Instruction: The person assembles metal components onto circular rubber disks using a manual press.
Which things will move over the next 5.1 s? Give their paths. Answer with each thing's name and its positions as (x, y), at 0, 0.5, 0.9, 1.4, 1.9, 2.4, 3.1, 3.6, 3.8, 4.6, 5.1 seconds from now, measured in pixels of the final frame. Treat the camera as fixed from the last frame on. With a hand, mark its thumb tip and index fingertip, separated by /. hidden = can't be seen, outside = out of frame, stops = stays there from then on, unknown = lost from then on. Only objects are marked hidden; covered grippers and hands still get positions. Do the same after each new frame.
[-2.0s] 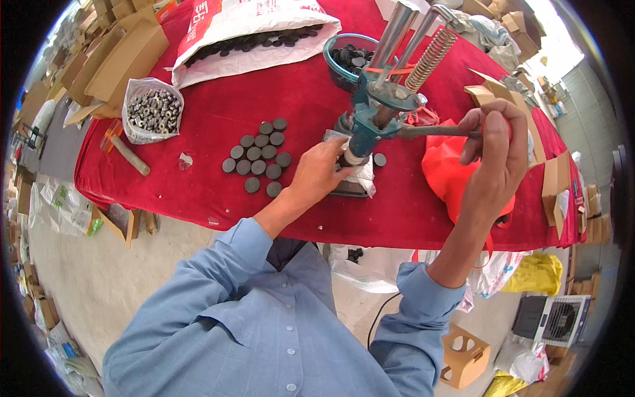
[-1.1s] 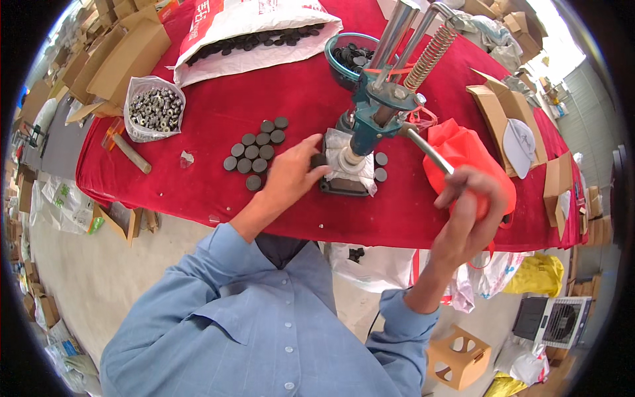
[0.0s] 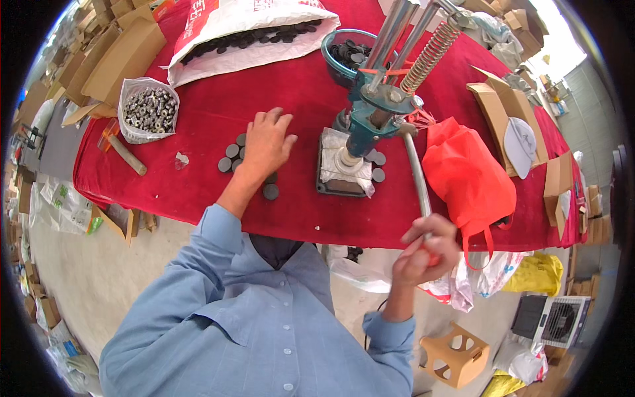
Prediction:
press lever with red knob: (420, 189) (448, 152) (442, 154) (434, 177) (458, 105) (431, 177) (455, 127) (415, 192) (427, 182) (454, 118) (418, 191)
black rubber disk: (299, 139) (323, 160) hidden hidden hidden hidden hidden hidden hidden hidden hidden
black rubber disk: (263, 127) (263, 127) (263, 127) (274, 126) (336, 159) hidden hidden hidden hidden hidden hidden
black rubber disk: (274, 142) (274, 142) (274, 142) (274, 142) (274, 142) (303, 152) (344, 168) hidden hidden hidden hidden
black rubber disk: (263, 156) (263, 156) (263, 156) (263, 156) (263, 156) (263, 156) (263, 156) (266, 164) (266, 167) (346, 164) hidden
left hand: (293, 137)/(290, 117) (335, 168)/(332, 141) (328, 155)/(322, 129) (274, 131)/(274, 117) (338, 168)/(333, 131) (312, 161)/(307, 137) (352, 171)/(349, 141) (276, 164)/(274, 147) (275, 166)/(271, 148) (353, 168)/(345, 134) (252, 151)/(246, 133)
right hand: (422, 245)/(433, 239) (481, 162)/(483, 148) (479, 170)/(482, 158) (443, 221)/(457, 211) (482, 62)/(474, 63) (450, 220)/(456, 210) (483, 101)/(481, 102) (400, 245)/(421, 244) (426, 225)/(447, 220) (478, 80)/(477, 84) (408, 247)/(426, 240)

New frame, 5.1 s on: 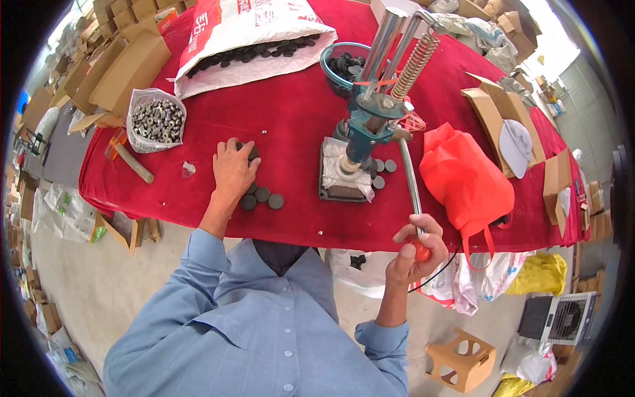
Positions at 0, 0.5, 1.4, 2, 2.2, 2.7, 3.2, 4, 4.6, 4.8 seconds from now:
press lever with red knob: (413, 191) (416, 189) (411, 191) (442, 129) (435, 141) (415, 185) (440, 134) (416, 187) (440, 131) (438, 137)
black rubber disk: (252, 153) (277, 162) hidden hidden hidden hidden hidden hidden hidden hidden
black rubber disk: (243, 149) (243, 149) (299, 159) (340, 168) hidden hidden hidden hidden hidden hidden
black rubber disk: (276, 200) (276, 200) (276, 200) (276, 200) (276, 200) (274, 201) (339, 166) hidden hidden hidden
black rubber disk: (262, 195) (262, 195) (262, 195) (262, 195) (262, 195) (262, 195) (262, 195) (261, 204) (343, 169) hidden
left hand: (255, 161)/(248, 144) (289, 167)/(280, 144) (253, 157)/(246, 141) (347, 177)/(341, 146) (350, 175)/(343, 143) (273, 213)/(279, 191) (345, 175)/(340, 145) (262, 217)/(266, 193) (346, 177)/(342, 138) (346, 176)/(337, 137)
right hand: (406, 245)/(423, 237) (420, 243)/(433, 230) (404, 249)/(419, 242) (469, 104)/(467, 104) (461, 125)/(462, 125) (415, 239)/(432, 226) (465, 112)/(467, 111) (417, 237)/(434, 226) (466, 108)/(467, 109) (464, 121)/(468, 121)

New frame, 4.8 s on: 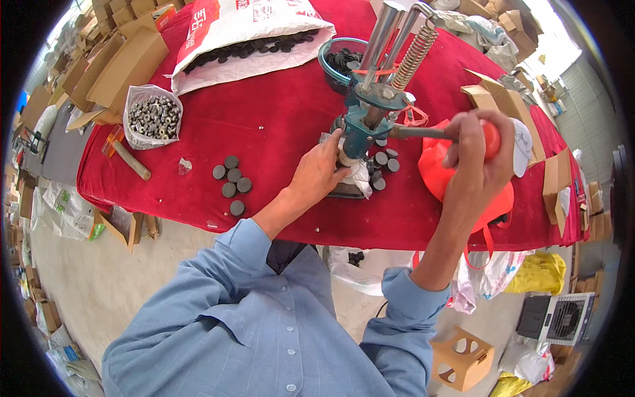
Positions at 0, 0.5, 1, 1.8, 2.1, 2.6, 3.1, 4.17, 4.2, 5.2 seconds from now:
press lever with red knob: (439, 133) (411, 182) (413, 183) (431, 163) (441, 132) (432, 156) (421, 172) (432, 154) (433, 149) (425, 165)
black rubber disk: (244, 185) (244, 185) hidden hidden (322, 171) hidden hidden hidden hidden hidden
black rubber disk: (233, 175) (233, 175) (294, 156) (298, 159) (299, 160) (300, 163) (302, 166) hidden hidden hidden
black rubber disk: (231, 162) (231, 162) (289, 143) (293, 143) (293, 143) (293, 143) (293, 143) (317, 158) (323, 159) hidden
black rubber disk: (219, 172) (219, 172) (219, 172) (219, 172) (219, 172) hidden hidden hidden hidden (283, 160)
left hand: (345, 172)/(336, 133) (249, 198)/(220, 165) (295, 178)/(291, 144) (292, 186)/(297, 170) (325, 181)/(321, 155) (322, 172)/(318, 148) (306, 175)/(304, 155) (318, 165)/(316, 141) (325, 168)/(322, 142) (286, 167)/(283, 150)
right hand: (465, 117)/(469, 117) (405, 238)/(424, 229) (408, 232)/(426, 230) (466, 194)/(459, 178) (482, 107)/(467, 106) (468, 176)/(459, 165) (450, 223)/(445, 206) (474, 176)/(462, 167) (480, 159)/(466, 152) (461, 207)/(453, 190)

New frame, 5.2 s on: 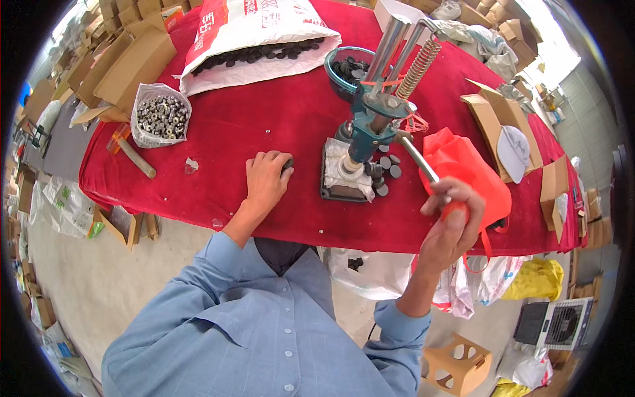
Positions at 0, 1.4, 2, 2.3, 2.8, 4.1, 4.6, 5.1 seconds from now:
press lever with red knob: (426, 168) (437, 143) (420, 175) (415, 181) (437, 139) (441, 106) (440, 100) (440, 100)
black rubber disk: (273, 169) (273, 169) (273, 169) (296, 168) (339, 167) (332, 174) (305, 174) hidden
left hand: (290, 171)/(288, 154) (310, 187)/(307, 165) (335, 178)/(329, 152) (286, 180)/(284, 160) (343, 177)/(337, 147) (334, 181)/(330, 152) (308, 192)/(300, 150) (304, 190)/(311, 181)
right hand: (459, 206)/(452, 190) (483, 137)/(466, 132) (449, 231)/(441, 210) (431, 247)/(427, 224) (481, 128)/(464, 125) (445, 104)/(455, 82) (376, 170)/(384, 151) (366, 181)/(376, 163)

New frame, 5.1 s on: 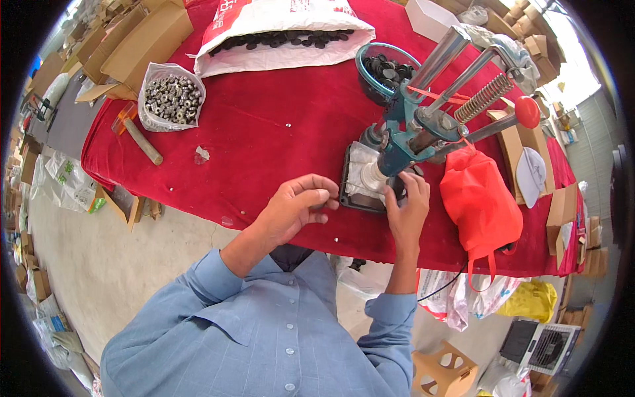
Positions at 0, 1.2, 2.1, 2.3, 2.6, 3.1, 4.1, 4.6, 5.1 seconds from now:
bunch of black rubber disks: (409, 183) (409, 183) (409, 183) (409, 183) (409, 183) (409, 183) (388, 192) (402, 204) (411, 243)
left hand: (325, 197)/(333, 187) (353, 240)/(362, 216) (349, 224)/(359, 209) (346, 222)/(359, 224) (370, 216)/(387, 218) (383, 247)/(402, 219) (379, 248)/(393, 226) (389, 247)/(400, 207) (395, 238)/(415, 219)
right hand: (389, 191)/(401, 174) (381, 233)/(382, 219) (343, 236)/(359, 211) (335, 239)/(345, 220) (373, 226)/(382, 222) (417, 187)/(424, 178) (383, 151)/(387, 147) (400, 187)/(398, 178) (420, 232)/(420, 223)

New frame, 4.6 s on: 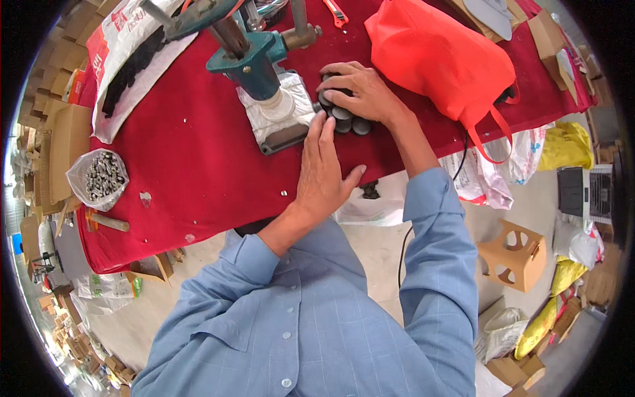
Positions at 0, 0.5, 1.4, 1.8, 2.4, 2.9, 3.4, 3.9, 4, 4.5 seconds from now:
bunch of black rubber disks: (342, 111) (383, 146) (414, 158) (418, 159) (369, 199) hidden hidden hidden hidden hidden
left hand: (358, 165)/(333, 117) (363, 151)/(370, 118) (400, 160)/(418, 130) (403, 165)/(425, 137) (333, 119)/(341, 100) (379, 186)/(401, 173) (377, 208)/(384, 199) (256, 165)/(259, 155) (239, 163)/(239, 152) (256, 169)/(252, 160)
right hand: (329, 95)/(324, 87) (384, 128)/(381, 118) (419, 143)/(419, 137) (424, 145)/(423, 143) (420, 147)/(417, 147) (419, 145)/(418, 145) (388, 110)/(381, 83) (395, 63)/(402, 43) (379, 69)/(382, 49) (304, 93)/(297, 67)

